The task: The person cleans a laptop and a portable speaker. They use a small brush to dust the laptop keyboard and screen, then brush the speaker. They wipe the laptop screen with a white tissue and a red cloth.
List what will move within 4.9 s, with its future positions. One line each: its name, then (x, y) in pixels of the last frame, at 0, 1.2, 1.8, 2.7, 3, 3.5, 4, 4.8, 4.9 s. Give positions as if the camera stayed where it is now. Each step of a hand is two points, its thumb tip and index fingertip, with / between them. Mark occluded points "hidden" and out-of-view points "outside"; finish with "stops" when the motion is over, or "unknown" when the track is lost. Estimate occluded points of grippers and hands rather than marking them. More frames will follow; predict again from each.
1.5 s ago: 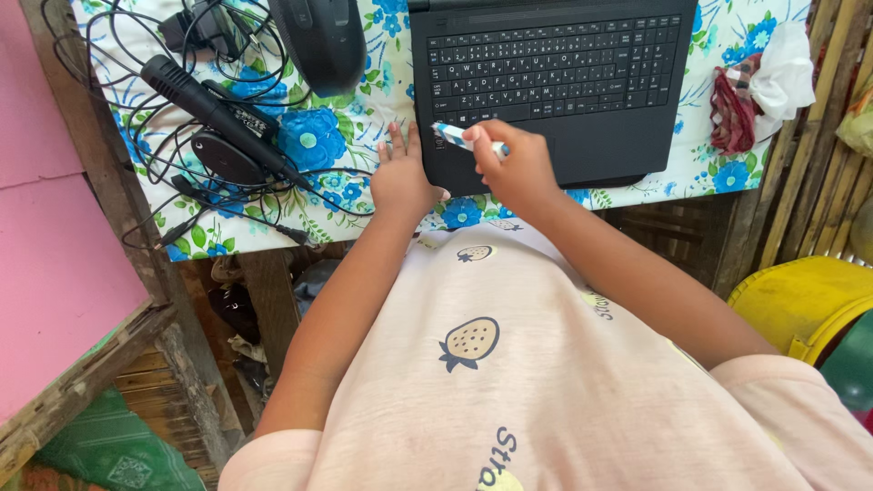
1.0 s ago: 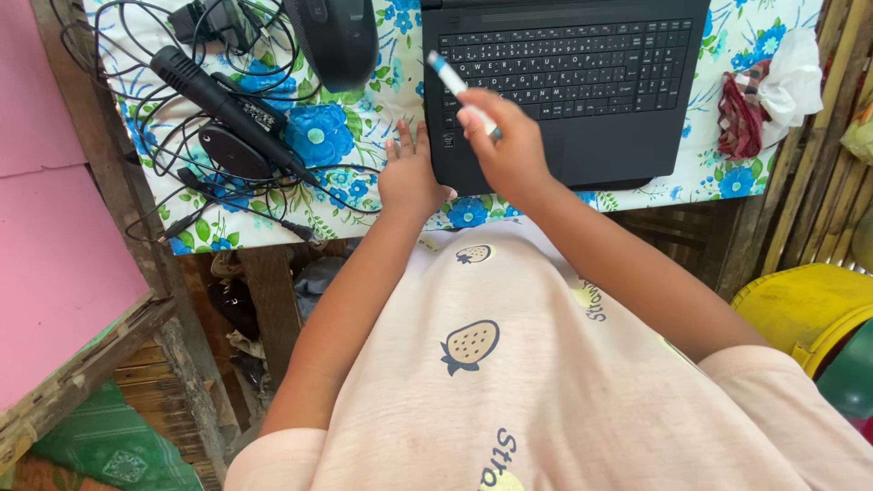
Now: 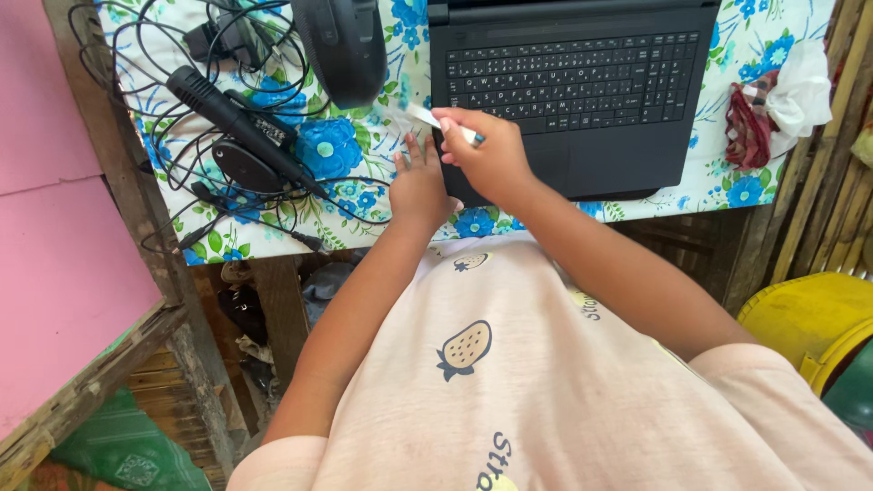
small white and blue brush: (446, 125) (561, 40) (537, 27) (528, 37) (525, 44) (545, 60) (534, 50) (541, 42) (552, 37)
left hand: (461, 208)/(428, 132) (465, 209)/(432, 116) (463, 208)/(439, 113) (462, 208)/(437, 113) (461, 210)/(437, 115) (461, 211)/(436, 118) (460, 208)/(434, 113) (485, 186)/(495, 143) (501, 210)/(518, 177)
right hand: (447, 125)/(438, 114) (557, 51)/(558, 31) (542, 25)/(533, 17) (524, 55)/(521, 31) (519, 61)/(516, 37) (536, 65)/(539, 47) (531, 72)/(532, 49) (535, 43)/(531, 36) (540, 42)/(538, 30)

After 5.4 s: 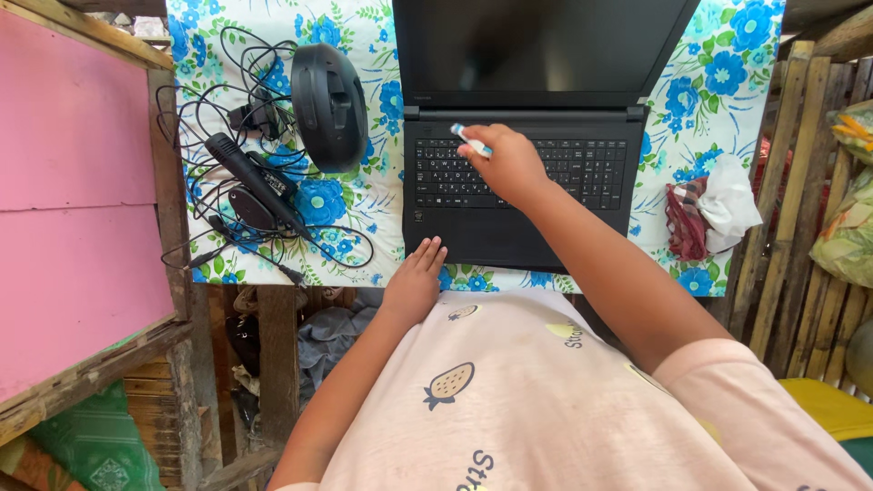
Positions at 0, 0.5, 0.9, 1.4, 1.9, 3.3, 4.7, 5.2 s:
small white and blue brush: (472, 140) (473, 149) (501, 155) (586, 154) (552, 143) (497, 161) (454, 149) (554, 141)
left hand: (434, 282)/(442, 248) (434, 274)/(443, 249) (436, 273)/(445, 247) (445, 274)/(446, 245) (447, 279)/(448, 244) (446, 276)/(441, 247) (454, 279)/(440, 245) (454, 277)/(442, 244)
right hand: (461, 149)/(466, 129) (462, 155)/(470, 140) (486, 148)/(500, 142) (577, 170)/(587, 149) (523, 165)/(533, 142) (496, 177)/(502, 157) (457, 168)/(462, 146) (540, 161)/(555, 147)

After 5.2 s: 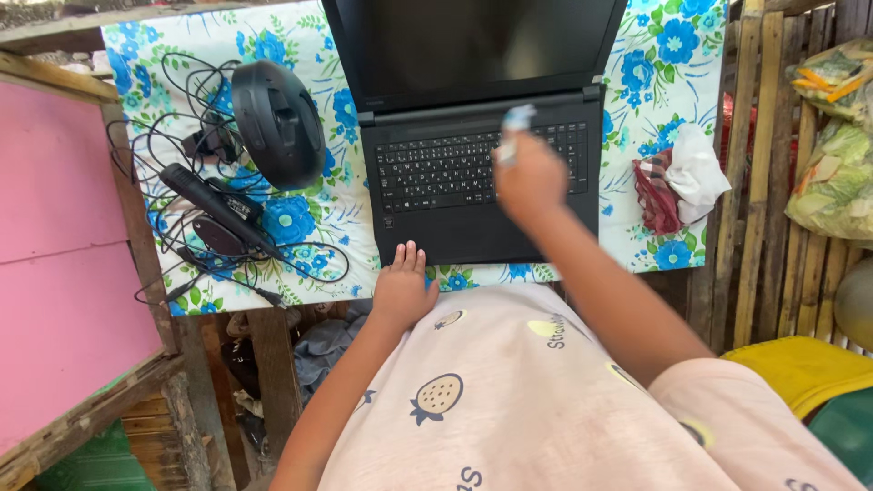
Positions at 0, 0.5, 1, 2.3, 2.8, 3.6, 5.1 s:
small white and blue brush: (511, 135) (651, 89) (522, 107) (363, 153) (516, 90) (573, 78) (626, 42)
left hand: (434, 282)/(418, 250) (428, 279)/(421, 251) (421, 279)/(421, 252) (400, 281)/(420, 257) stops
right hand: (501, 157)/(515, 140) (642, 83)/(648, 85) (539, 107)/(536, 100) (364, 173)/(371, 145) (490, 113)/(529, 93) (551, 93)/(579, 80) (612, 28)/(612, 26)

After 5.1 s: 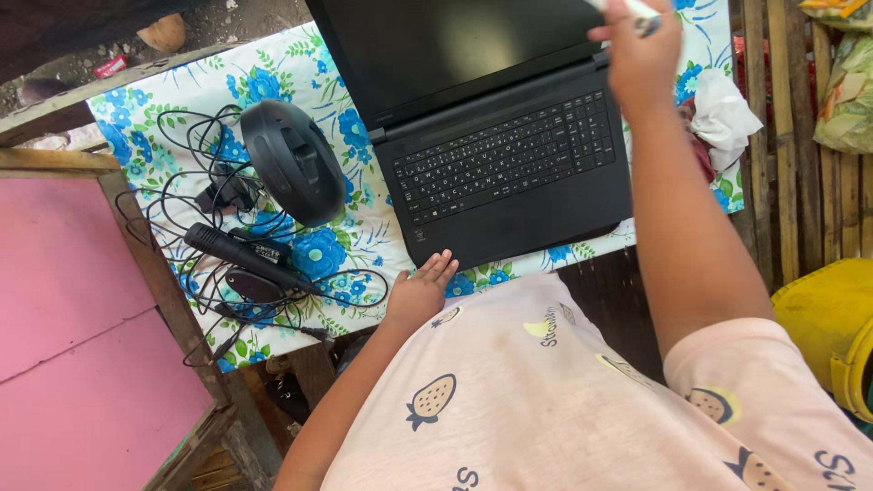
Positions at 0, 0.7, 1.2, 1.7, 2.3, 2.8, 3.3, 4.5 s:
small white and blue brush: (630, 11) (458, 15) (476, 11) (406, 22) (452, 202) (490, 264) (443, 292) (342, 339)
round black portable speaker: (293, 162) (293, 162) (293, 162) (293, 162) (293, 162) (300, 194) (330, 236) (342, 228)
left hand: (436, 288)/(454, 261) (437, 287)/(454, 261) (440, 290)/(456, 262) (438, 286)/(455, 261) (438, 272)/(433, 276) (334, 216)/(251, 197) (352, 279)/(283, 242) (371, 286)/(297, 253)
right hand: outside (444, 26)/(448, 7) (457, 8)/(487, 3) (360, 17)/(360, 8) (430, 199)/(449, 198) (474, 264)/(481, 252) (437, 312)/(435, 287) (358, 352)/(335, 333)

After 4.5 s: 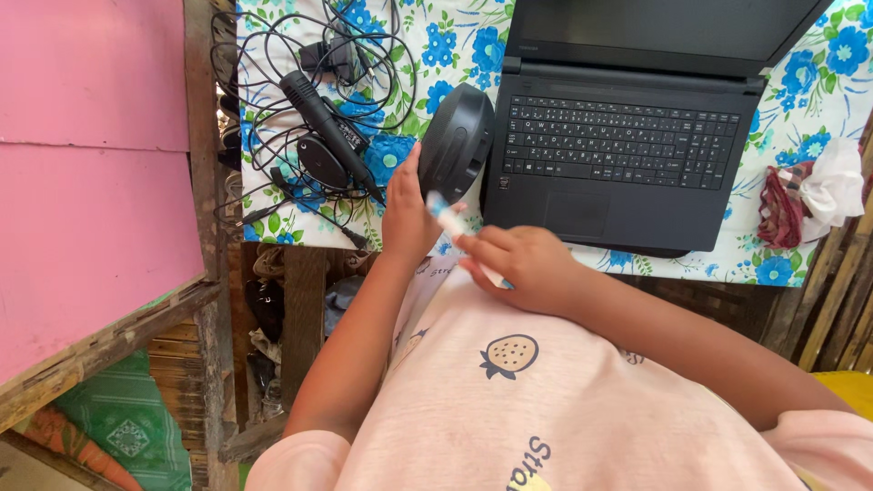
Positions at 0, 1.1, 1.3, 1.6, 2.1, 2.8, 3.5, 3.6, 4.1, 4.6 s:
small white and blue brush: (464, 239) (541, 152) (525, 141) (525, 135) (548, 125) (660, 196) (524, 273) (584, 222) (588, 225) (530, 231)
round black portable speaker: (456, 143) (471, 156) (471, 157) (466, 165) (496, 193) (503, 206) (499, 187) (496, 187) (489, 181) (467, 171)
left hand: (460, 211)/(414, 146) (491, 221)/(453, 162) (497, 227)/(468, 168) (445, 181)/(415, 143) (422, 166)/(446, 167) (479, 250)/(445, 163) (480, 239)/(428, 161) (479, 238)/(426, 161) (475, 226)/(419, 157) (447, 215)/(396, 158)
right hand: (472, 258)/(461, 230) (526, 167)/(539, 147) (495, 186)/(518, 144) (500, 181)/(521, 139) (538, 176)/(543, 126) (703, 185)/(656, 186) (548, 256)/(537, 249) (565, 232)/(555, 232) (612, 214)/(593, 212) (527, 220)/(529, 218)

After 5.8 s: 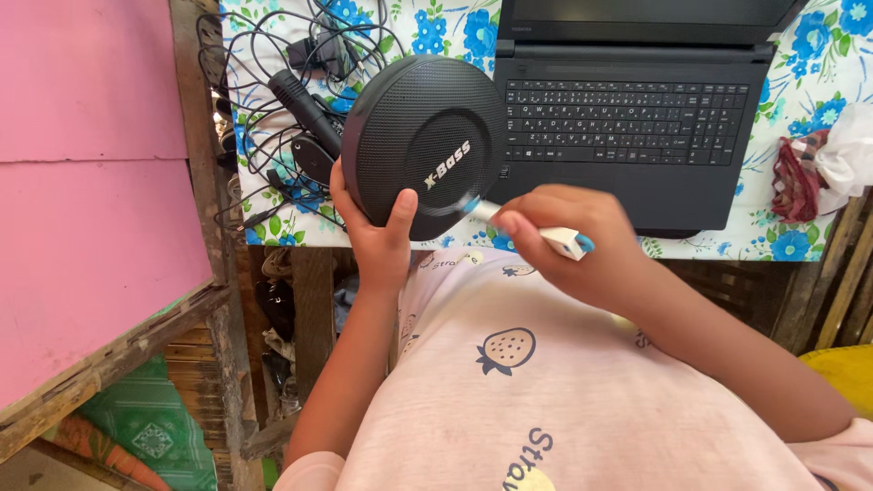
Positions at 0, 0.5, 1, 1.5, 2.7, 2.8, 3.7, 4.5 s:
small white and blue brush: (527, 226) (545, 226) (603, 176) (661, 132) (499, 191) (478, 232) (477, 193) (505, 159)
round black portable speaker: (423, 147) (411, 129) (402, 126) (409, 136) (436, 143) (432, 150) (442, 154) (441, 150)
left hand: (406, 195)/(348, 160) (398, 208)/(318, 165) (362, 180)/(333, 161) (356, 190)/(341, 157) (458, 197)/(396, 162) (457, 201)/(396, 165) (459, 208)/(397, 171) (455, 203)/(394, 150)
right hand: (511, 220)/(507, 221) (543, 206)/(530, 211) (611, 165)/(590, 177) (680, 119)/(640, 141) (488, 218)/(486, 180) (476, 255)/(466, 219) (485, 224)/(469, 185) (500, 190)/(498, 154)

